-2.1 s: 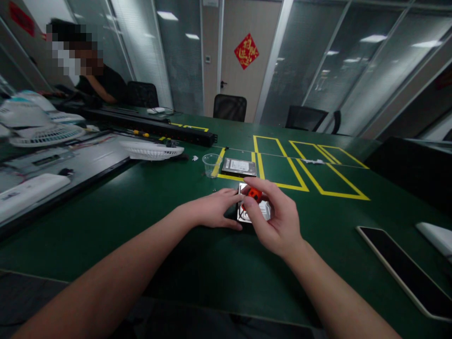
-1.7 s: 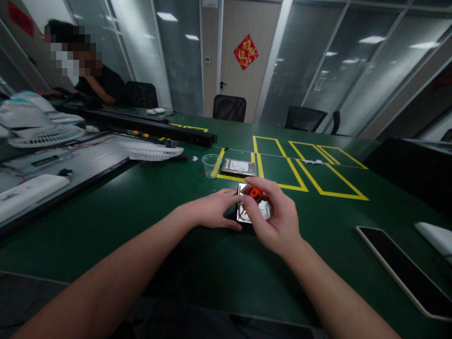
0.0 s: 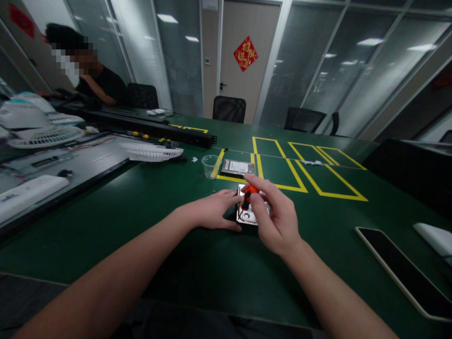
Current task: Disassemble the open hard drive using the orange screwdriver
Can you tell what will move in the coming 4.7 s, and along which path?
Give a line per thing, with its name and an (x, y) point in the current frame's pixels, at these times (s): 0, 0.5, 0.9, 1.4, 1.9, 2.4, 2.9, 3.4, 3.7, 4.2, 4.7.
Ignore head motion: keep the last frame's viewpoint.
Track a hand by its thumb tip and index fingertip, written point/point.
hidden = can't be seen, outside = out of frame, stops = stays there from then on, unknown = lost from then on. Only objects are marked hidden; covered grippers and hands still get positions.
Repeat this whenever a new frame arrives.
right hand: (251, 197)/(238, 179) (245, 199)/(237, 182) (243, 201)/(237, 184) stops

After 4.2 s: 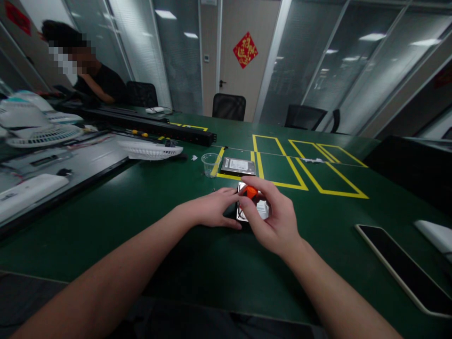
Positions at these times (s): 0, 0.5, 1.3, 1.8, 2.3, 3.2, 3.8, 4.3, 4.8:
right hand: (241, 199)/(234, 182) (241, 200)/(235, 182) (241, 199)/(236, 181) (241, 200)/(234, 182) (239, 202)/(232, 181) (238, 200)/(234, 182) (239, 198)/(235, 179) (256, 193)/(237, 176) (248, 193)/(243, 180)

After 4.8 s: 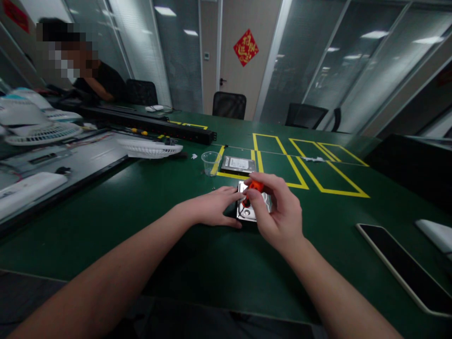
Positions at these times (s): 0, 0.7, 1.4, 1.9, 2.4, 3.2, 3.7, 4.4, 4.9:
right hand: (248, 191)/(243, 178) (257, 189)/(244, 177) (260, 190)/(241, 176) (253, 191)/(246, 179) (249, 191)/(242, 178) (253, 191)/(242, 178) (247, 195)/(237, 183) (252, 194)/(239, 178) (256, 191)/(243, 177)

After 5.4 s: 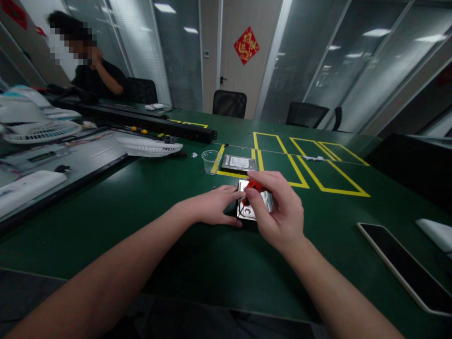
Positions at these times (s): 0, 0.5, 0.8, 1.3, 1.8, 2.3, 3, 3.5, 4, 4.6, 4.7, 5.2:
right hand: (249, 190)/(242, 176) (258, 189)/(244, 175) (249, 192)/(242, 175) (248, 192)/(244, 177) (258, 190)/(242, 174) (252, 191)/(245, 179) (260, 190)/(244, 177) (252, 191)/(247, 180) (258, 190)/(243, 175) (253, 191)/(249, 179) (251, 192)/(248, 178) (249, 191)/(247, 173)

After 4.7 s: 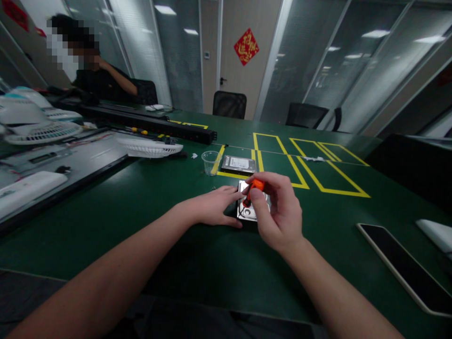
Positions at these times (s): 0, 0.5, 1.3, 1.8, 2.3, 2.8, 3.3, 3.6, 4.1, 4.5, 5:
right hand: (251, 194)/(248, 179) (249, 192)/(247, 174) (261, 189)/(246, 174) (257, 191)/(244, 175) (254, 190)/(246, 175) (255, 191)/(249, 176) (262, 190)/(242, 174) (254, 190)/(247, 178) (261, 189)/(246, 175) (251, 191)/(244, 177) (254, 190)/(247, 178)

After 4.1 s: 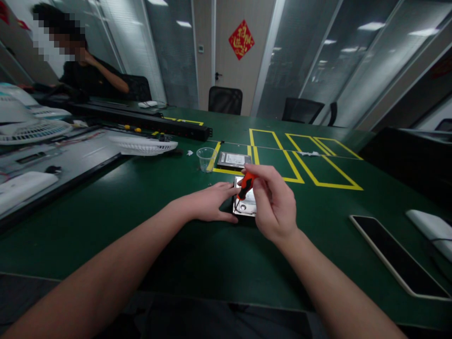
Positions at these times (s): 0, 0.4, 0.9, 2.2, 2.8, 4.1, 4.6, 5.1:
right hand: (255, 183)/(240, 170) (245, 185)/(238, 171) (248, 184)/(241, 172) (253, 184)/(239, 171) (257, 183)/(237, 169) (246, 187)/(238, 171) (247, 186)/(244, 170) (257, 183)/(238, 168)

